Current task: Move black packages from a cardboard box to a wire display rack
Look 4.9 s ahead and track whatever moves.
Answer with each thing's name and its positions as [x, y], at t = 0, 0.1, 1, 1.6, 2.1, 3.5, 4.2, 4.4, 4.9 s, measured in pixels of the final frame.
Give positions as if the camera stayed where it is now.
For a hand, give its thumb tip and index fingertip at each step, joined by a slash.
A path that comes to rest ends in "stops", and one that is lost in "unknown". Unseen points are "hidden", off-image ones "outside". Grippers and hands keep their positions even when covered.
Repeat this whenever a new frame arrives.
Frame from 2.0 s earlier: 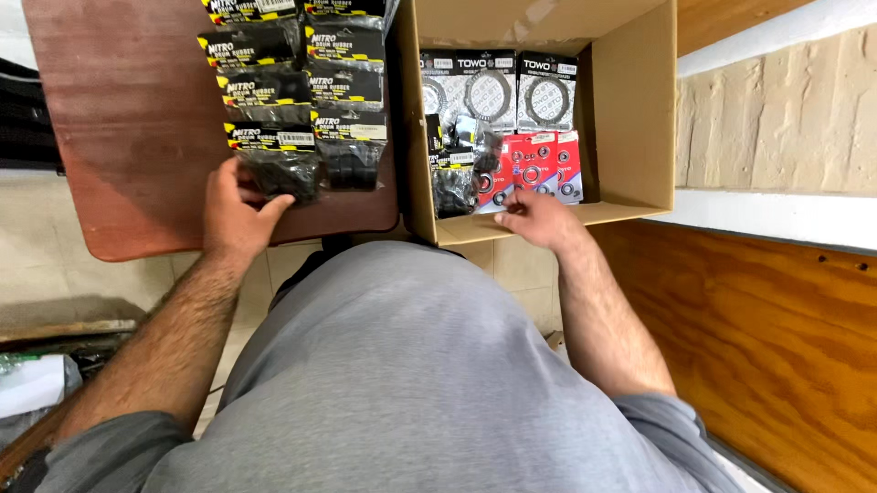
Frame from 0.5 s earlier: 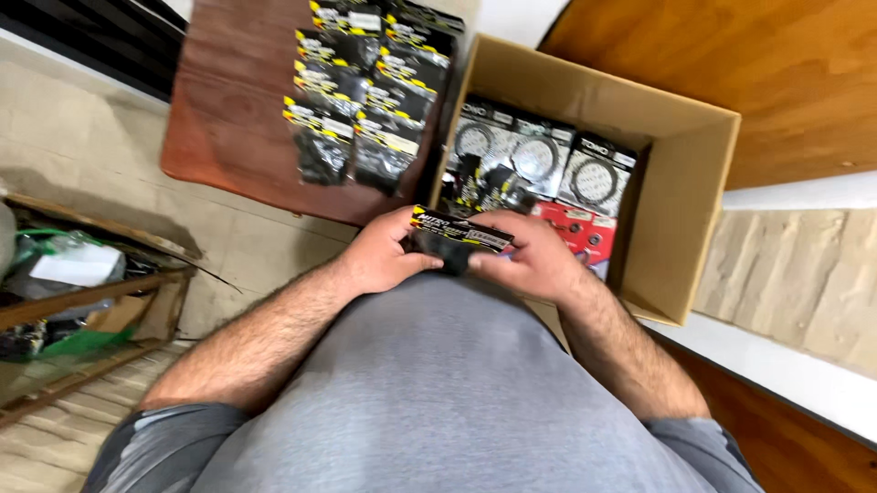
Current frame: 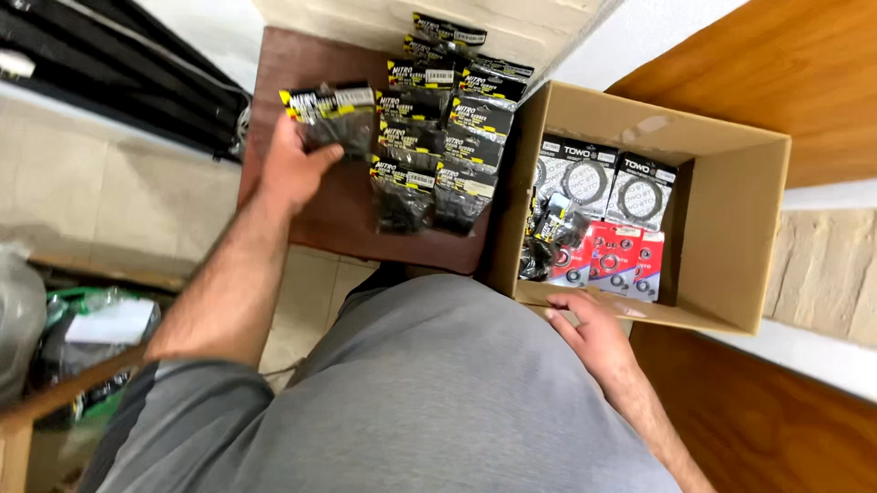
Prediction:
black Nitro drum rubber package: [333, 118] [333, 89] [370, 42] stops
black Nitro drum rubber package: hidden hidden hidden [550, 215] [590, 227] [360, 78] stops
black Nitro drum rubber package: hidden hidden hidden hidden hidden hidden [553, 209] [541, 206] [582, 201]
left hand: [334, 158]/[308, 120] [338, 122]/[312, 88] [356, 89]/[343, 63] [506, 283]/[509, 265] [525, 283]/[525, 261] [355, 100]/[348, 87] [429, 204]/[434, 188] [499, 275]/[501, 253] [532, 290]/[531, 266]
right hand: [549, 313]/[547, 299] [544, 318]/[541, 308] [585, 283]/[587, 274] [564, 240]/[567, 213] [600, 247]/[603, 227] [520, 312]/[517, 305] [561, 234]/[561, 206] [552, 227]/[550, 189] [589, 220]/[597, 212]

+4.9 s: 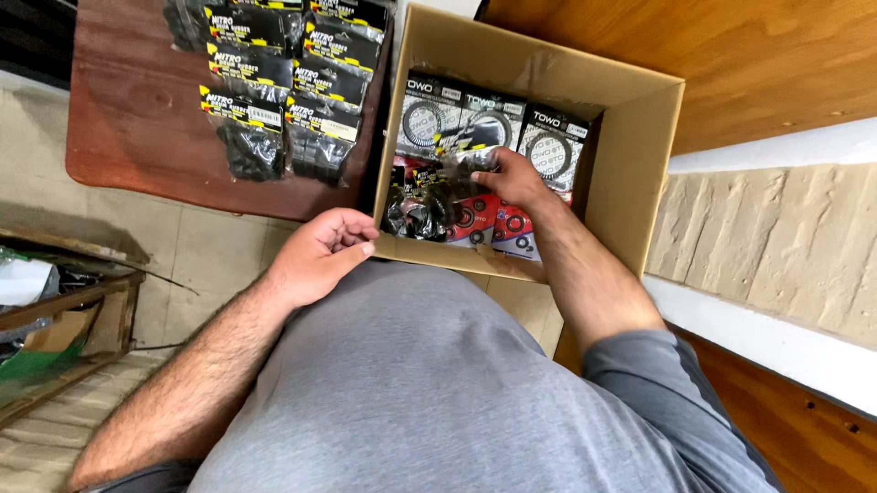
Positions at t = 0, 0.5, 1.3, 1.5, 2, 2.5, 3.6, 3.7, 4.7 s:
black Nitro drum rubber package: [469, 157] [358, 183] [191, 29] [187, 29] [164, 14] stops
black Nitro drum rubber package: hidden hidden hidden hidden [400, 188] [421, 199] [173, 124] [140, 90] [180, 65]
left hand: [368, 249]/[372, 223] [345, 230]/[342, 181] [203, 66]/[189, 47] [204, 63]/[178, 28] [147, 76]/[110, 38] [354, 250]/[358, 219] [190, 158]/[165, 124] [155, 124]/[130, 91] [139, 102]/[94, 67]
right hand: [474, 178]/[486, 171] [365, 214]/[362, 192] [344, 279]/[342, 269] [343, 280]/[346, 272] [423, 221]/[428, 221] [425, 219]/[444, 199] [403, 262]/[394, 241] [395, 266]/[384, 254] [435, 236]/[445, 239]

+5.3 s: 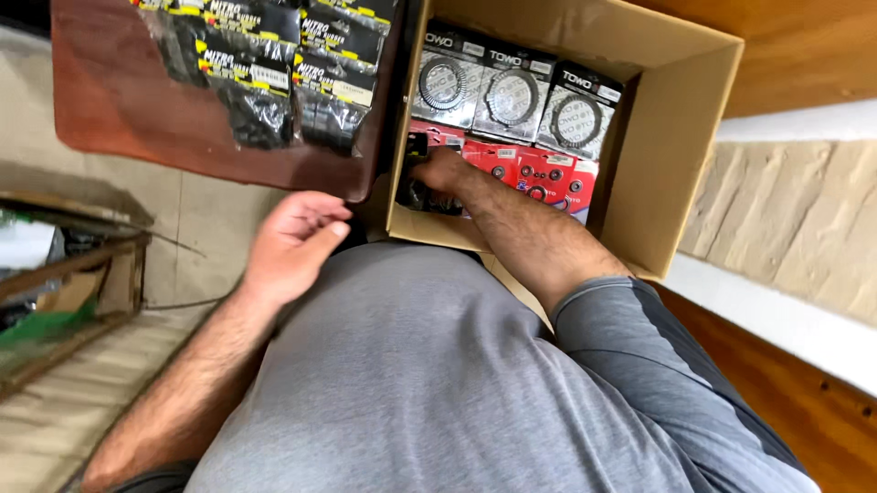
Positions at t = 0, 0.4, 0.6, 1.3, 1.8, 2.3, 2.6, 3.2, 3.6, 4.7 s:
black Nitro drum rubber package: [425, 171] [465, 148] [483, 150] [160, 97] [193, 65] [170, 51] stops
black Nitro drum rubber package: hidden hidden hidden [437, 179] [437, 179] [437, 179] [439, 177] [437, 185] [477, 174] [177, 92]
left hand: [346, 227]/[340, 198] [404, 247]/[404, 208] [420, 231]/[414, 172] [170, 130]/[146, 109] [196, 91]/[167, 58] [161, 115]/[119, 82] [242, 180]/[225, 157] [383, 248]/[378, 225] [424, 244]/[407, 189] [171, 116]/[122, 86]
right hand: [403, 181]/[420, 176] [477, 154]/[474, 148] [514, 169]/[511, 163] [435, 233]/[431, 218] [390, 232]/[401, 215] [452, 165]/[466, 158] [432, 171]/[458, 153] [452, 186]/[455, 178] [508, 186]/[496, 170] [363, 266]/[362, 256]

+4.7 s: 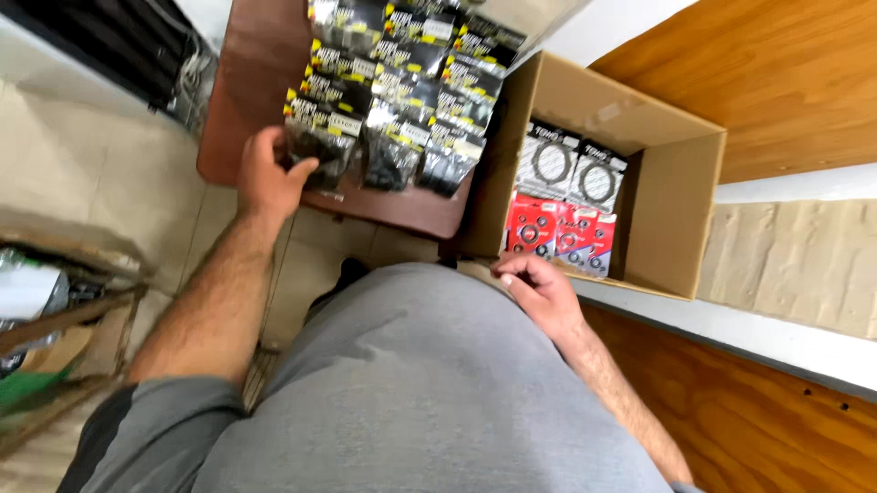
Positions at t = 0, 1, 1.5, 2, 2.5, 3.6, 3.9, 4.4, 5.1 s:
black Nitro drum rubber package: [449, 159] [449, 159] [449, 159] [451, 162] [528, 231] outside outside outside outside
left hand: [315, 159]/[277, 133] [401, 243]/[404, 234] [458, 329]/[448, 318] [482, 445]/[477, 440] outside outside outside outside outside
right hand: [503, 280]/[500, 273] [571, 277]/[584, 275] [523, 184]/[516, 157] [474, 159]/[474, 149] [554, 223]/[570, 214] outside outside outside outside

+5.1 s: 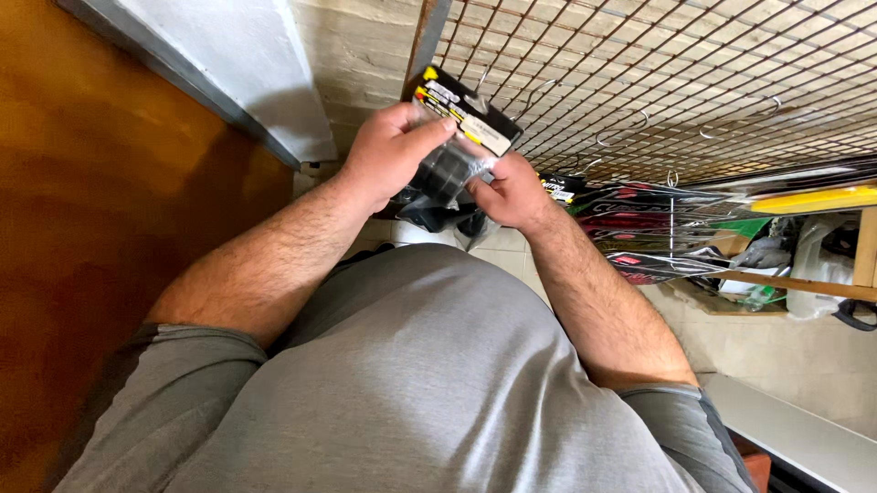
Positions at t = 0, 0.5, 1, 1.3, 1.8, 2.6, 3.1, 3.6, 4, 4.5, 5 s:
black Nitro drum rubber package: [455, 137] [453, 133] [492, 119] stops
black Nitro drum rubber package: outside outside outside outside outside outside outside [669, 417] [567, 356] [536, 292] [458, 198]
left hand: [455, 120]/[445, 129] [453, 125]/[435, 136] [434, 177]/[434, 172] [563, 284]/[567, 285] [708, 349]/[706, 348] [719, 387]/[717, 386] [701, 383]/[701, 382] [649, 423]/[687, 383] [539, 329]/[554, 338] [507, 282]/[516, 281] [434, 185]/[435, 194]
right hand: [463, 177]/[454, 136] [466, 181]/[472, 131] [522, 262]/[522, 239] [572, 336]/[577, 322] outside outside outside [696, 445]/[706, 444] [615, 364]/[607, 347] [567, 290]/[567, 274] [487, 177]/[488, 174]

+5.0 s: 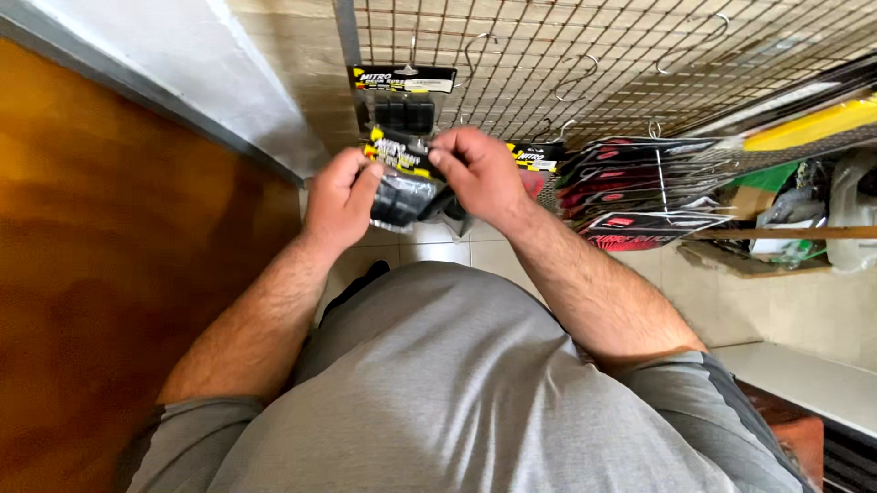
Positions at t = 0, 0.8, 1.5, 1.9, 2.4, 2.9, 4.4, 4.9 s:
black Nitro drum rubber package: [401, 178] [380, 125] [392, 122] [393, 124] [399, 137] [409, 145] hidden hidden
black Nitro drum rubber package: hidden hidden hidden hidden hidden hidden outside [748, 492]
left hand: [380, 170]/[384, 179] [358, 96]/[358, 118] [388, 90]/[375, 111] [386, 88]/[359, 115] [378, 139]/[361, 120] [401, 180]/[377, 151] [715, 393]/[721, 396] [674, 336]/[674, 340]
right hand: [434, 155]/[434, 151] [420, 103]/[419, 102] [433, 113]/[431, 96] [430, 122]/[433, 110] [445, 139]/[456, 107] [522, 296]/[524, 287] outside outside

